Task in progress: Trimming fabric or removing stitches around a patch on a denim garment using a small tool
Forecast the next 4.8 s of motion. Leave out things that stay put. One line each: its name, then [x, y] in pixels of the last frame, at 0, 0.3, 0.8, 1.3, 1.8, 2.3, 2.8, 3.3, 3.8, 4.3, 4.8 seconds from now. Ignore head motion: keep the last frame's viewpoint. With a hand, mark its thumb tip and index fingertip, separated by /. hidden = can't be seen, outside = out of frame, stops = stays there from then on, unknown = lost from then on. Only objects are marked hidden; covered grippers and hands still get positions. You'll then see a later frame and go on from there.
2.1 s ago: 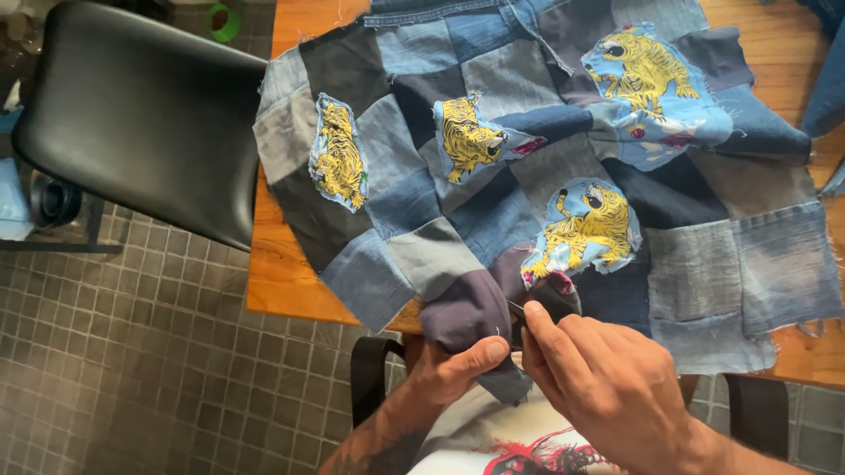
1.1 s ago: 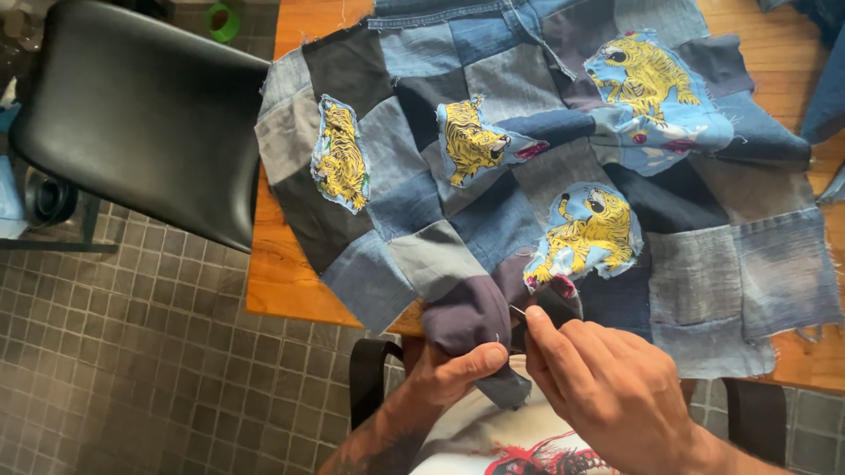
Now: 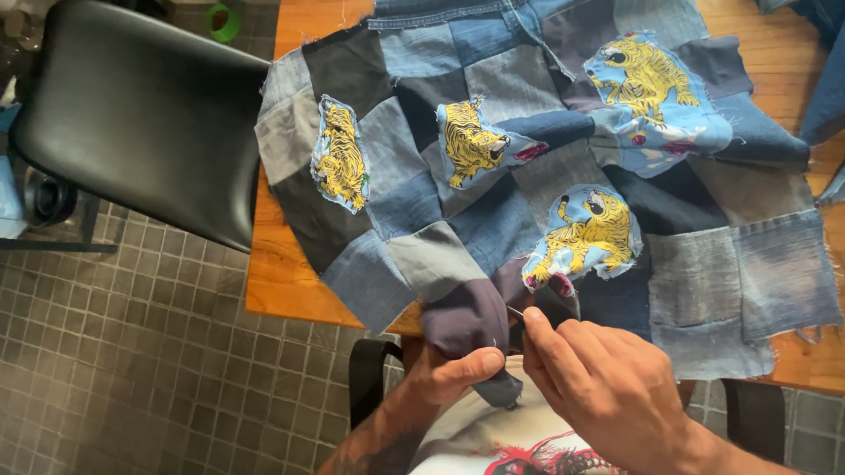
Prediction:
small blue-handled thread snips: [519, 314] [518, 311] [518, 312] [517, 313] [517, 312] [516, 311] [514, 309] [512, 308] [513, 306] [564, 263] [582, 299]
left hand: [498, 354]/[492, 360] [499, 358]/[517, 340] [499, 359]/[515, 348] [500, 363]/[512, 337] [498, 364]/[511, 346] [496, 367]/[501, 353] [492, 372]/[504, 329] [489, 371]/[504, 328] [496, 367]/[496, 359] [511, 350]/[516, 301] [497, 306]/[525, 307]
right hand: [527, 344]/[528, 312] [526, 342]/[527, 309] [526, 344]/[527, 310] [527, 342]/[526, 311] [526, 341]/[528, 308] [527, 342]/[526, 309] [522, 343]/[521, 307] [524, 340]/[522, 304] [523, 334]/[523, 301] [553, 265]/[558, 248] [554, 294]/[568, 275]

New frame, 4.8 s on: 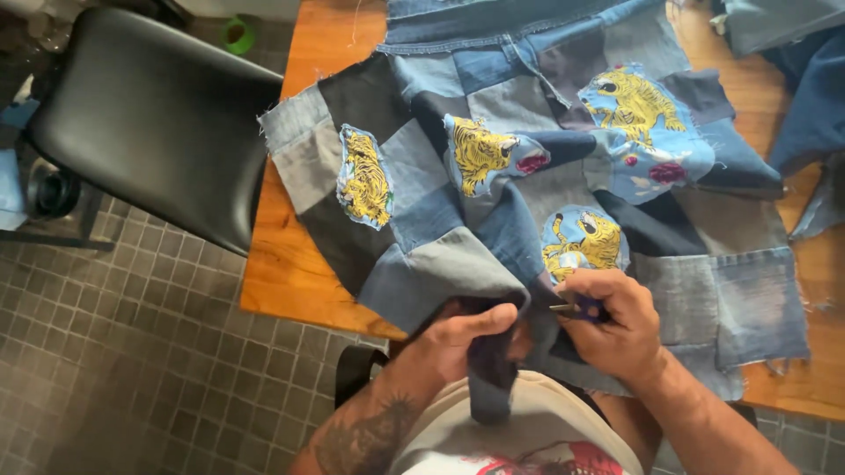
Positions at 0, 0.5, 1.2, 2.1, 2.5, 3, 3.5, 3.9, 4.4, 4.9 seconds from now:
patchwork denim garment with tiger patches: [544, 194] [547, 203] [544, 212] stops
small blue-handled thread snips: [578, 309] [551, 328] [515, 326] [511, 324] [510, 324] [510, 325] [508, 321] stops
left hand: [500, 315]/[526, 316] [493, 320]/[510, 311] [485, 333]/[499, 316] [480, 334]/[512, 309] [480, 335]/[511, 310] [478, 335]/[516, 305] [480, 338]/[510, 306] [479, 339]/[512, 306] [474, 340]/[519, 302] [471, 343]/[520, 295]
right hand: [552, 303]/[565, 286] [548, 336]/[541, 308] [520, 349]/[523, 315] [519, 352]/[519, 322] [516, 352]/[519, 320] [516, 351]/[522, 324] [516, 348]/[518, 319] [511, 346]/[517, 314] stops

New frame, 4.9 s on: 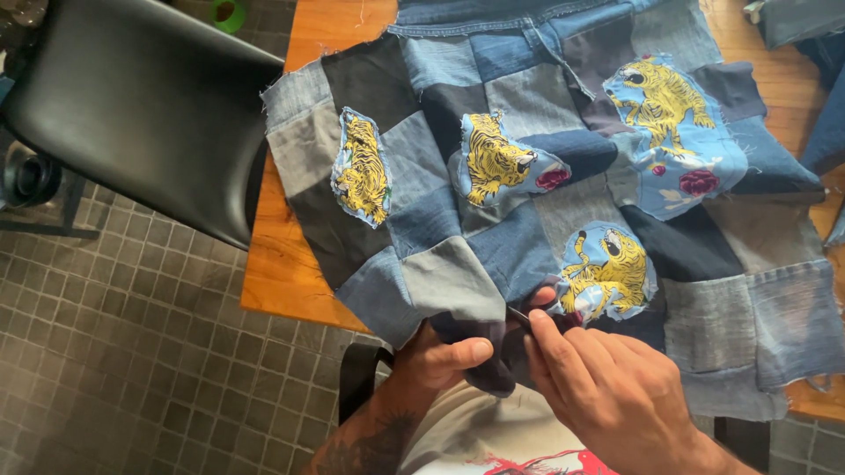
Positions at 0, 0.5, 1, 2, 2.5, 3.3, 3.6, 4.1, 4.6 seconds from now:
small blue-handled thread snips: [523, 318] [519, 314] [516, 312] [515, 311] [517, 311] [513, 308] stops
right hand: [527, 347]/[533, 318] [526, 341]/[529, 310] [523, 338]/[528, 307] [517, 338]/[527, 305] [520, 334]/[529, 305] [516, 331]/[523, 301] [515, 335]/[525, 305] [516, 330]/[523, 300] [513, 328]/[520, 299]

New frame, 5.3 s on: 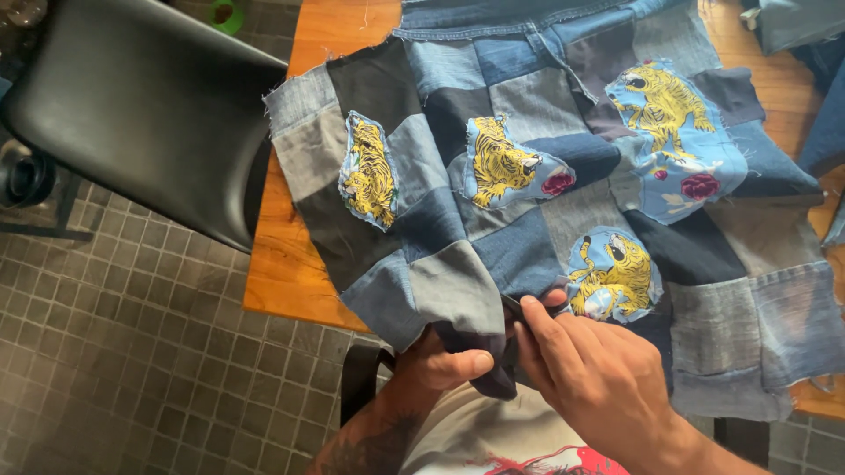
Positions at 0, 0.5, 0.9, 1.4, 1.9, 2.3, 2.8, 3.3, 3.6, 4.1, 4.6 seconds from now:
small blue-handled thread snips: [515, 307] [514, 307] [515, 304] [513, 303] [513, 305] [509, 300] [510, 298] [522, 305] [556, 308] [563, 325] [551, 314]
left hand: [489, 362]/[540, 299] [489, 364]/[529, 301] [493, 362]/[535, 301] [489, 363]/[528, 306] [489, 365]/[539, 303] [487, 365]/[532, 306] [483, 368]/[526, 311] [484, 358]/[515, 309] [483, 352]/[508, 305] [506, 292]/[511, 316] [492, 288]/[505, 298]
right hand: [519, 329]/[525, 302] [516, 325]/[523, 299] [517, 323]/[525, 300] [512, 321]/[521, 297] [513, 324]/[522, 301] [511, 319]/[519, 294] [509, 317]/[519, 293] [509, 319]/[534, 276] [560, 303]/[555, 283] [569, 320]/[558, 298] [548, 335]/[555, 295]

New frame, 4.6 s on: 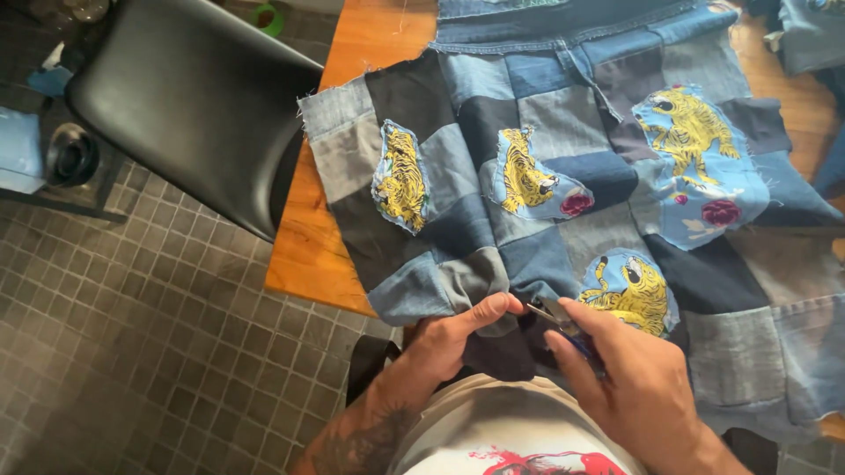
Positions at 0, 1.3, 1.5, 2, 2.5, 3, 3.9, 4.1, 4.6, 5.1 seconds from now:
small blue-handled thread snips: [561, 323] [522, 299] [521, 295] [520, 294] [519, 291] [519, 292] [519, 288] [519, 284] [516, 281] [513, 278]
left hand: [505, 295]/[518, 306] [502, 302]/[512, 320] [504, 300]/[510, 319] [503, 301]/[507, 320] [501, 304]/[505, 319] [502, 303]/[505, 321] [500, 305]/[503, 323] stops
right hand: [557, 343]/[567, 306] [524, 317]/[532, 288] [520, 312]/[530, 284] [516, 311]/[529, 280] [516, 308]/[528, 280] [516, 309]/[529, 281] [517, 306]/[527, 279] [518, 304]/[528, 278] [515, 302]/[524, 275] [512, 298]/[521, 269]

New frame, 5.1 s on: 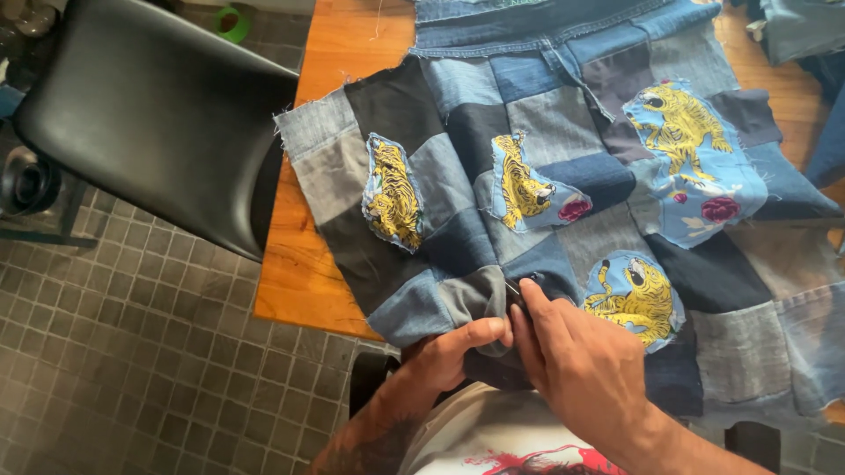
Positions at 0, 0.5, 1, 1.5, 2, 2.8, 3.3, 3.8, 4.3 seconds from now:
small blue-handled thread snips: [516, 292] [517, 293] [519, 293] [516, 292] [516, 287] [513, 287] [515, 287] [517, 278] [566, 273]
left hand: [500, 321]/[503, 337] [499, 323]/[504, 340] [499, 324]/[502, 340] [497, 325]/[502, 341] [495, 325]/[501, 342] [491, 326]/[498, 343] [491, 329]/[499, 345] [490, 324]/[496, 340] [438, 294]/[435, 311]
right hand: [516, 312]/[524, 282] [515, 311]/[526, 283] [516, 312]/[528, 281] [516, 312]/[524, 284] [516, 308]/[525, 280] [514, 308]/[523, 280] [516, 308]/[524, 279] [518, 301]/[527, 270] [566, 290]/[561, 261]

